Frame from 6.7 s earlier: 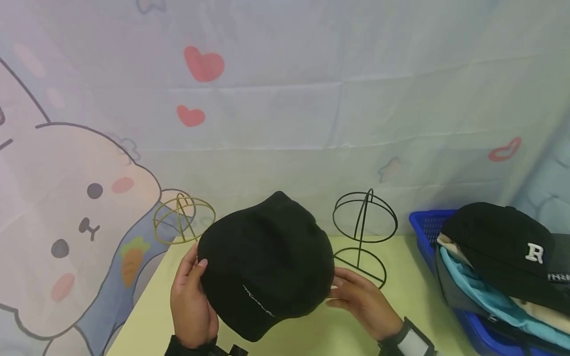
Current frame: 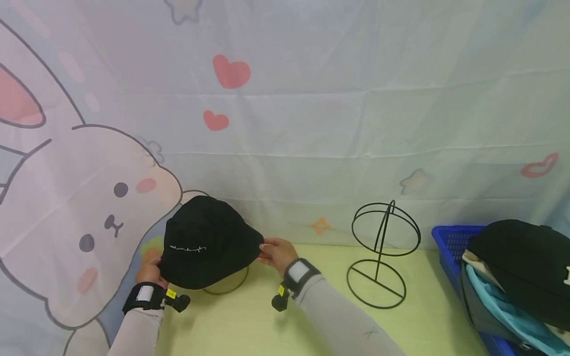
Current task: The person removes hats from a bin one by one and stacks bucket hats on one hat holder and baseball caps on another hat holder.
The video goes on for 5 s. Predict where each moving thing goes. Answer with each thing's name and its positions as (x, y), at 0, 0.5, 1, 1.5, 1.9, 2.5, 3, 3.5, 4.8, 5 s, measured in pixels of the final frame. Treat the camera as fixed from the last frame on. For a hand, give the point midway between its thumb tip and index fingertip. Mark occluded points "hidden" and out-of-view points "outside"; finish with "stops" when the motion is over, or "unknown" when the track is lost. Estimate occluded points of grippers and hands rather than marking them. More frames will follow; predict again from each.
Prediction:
right hand: (270, 239) (270, 240) (283, 242) (294, 250) (296, 256) (301, 265) (309, 272) (320, 280) (365, 288) (380, 287)

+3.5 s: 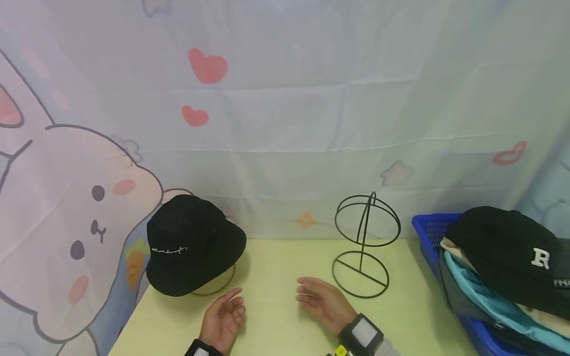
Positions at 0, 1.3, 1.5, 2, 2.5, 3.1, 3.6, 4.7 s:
left hand: (247, 282) (272, 283) (276, 283) (286, 281) (289, 276) (286, 275) (289, 276) (291, 278)
right hand: (306, 274) (349, 280) (363, 278) (406, 271) (444, 270) (473, 263) (487, 257) (484, 268)

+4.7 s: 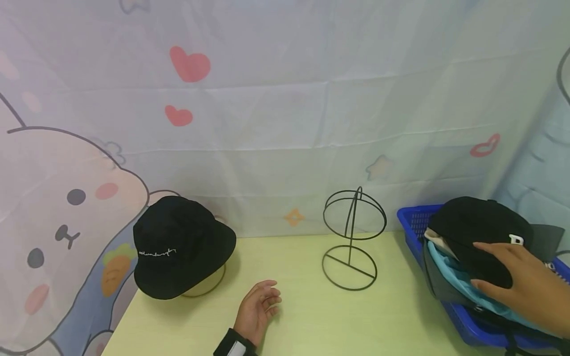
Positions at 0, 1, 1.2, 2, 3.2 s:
black baseball cap with white R: (482, 235) (481, 238) (482, 238) (489, 222) (506, 208)
right hand: (464, 256) (467, 266) (470, 265) (498, 243) (519, 219)

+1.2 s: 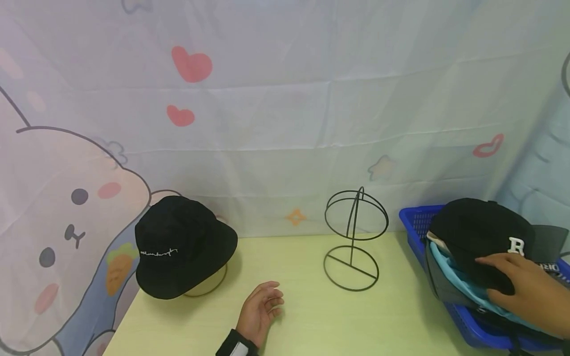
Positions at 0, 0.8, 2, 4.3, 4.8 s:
black baseball cap with white R: (485, 239) (492, 224) (509, 210) hidden (499, 174)
left hand: (285, 276) (285, 276) (284, 277) (293, 270) (297, 268)
right hand: (473, 266) (502, 244) (523, 220) unknown

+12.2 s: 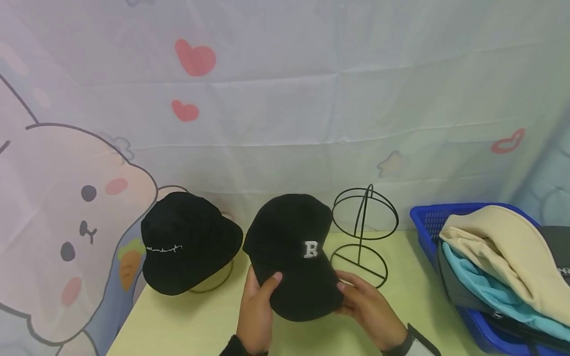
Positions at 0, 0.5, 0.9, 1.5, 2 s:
black baseball cap with white R: (290, 254) (282, 248) (269, 239) (253, 219) (230, 206)
left hand: (284, 252) (270, 247) (258, 243) (239, 228) (219, 218)
right hand: (337, 271) (327, 266) (317, 257) (303, 236) (285, 223)

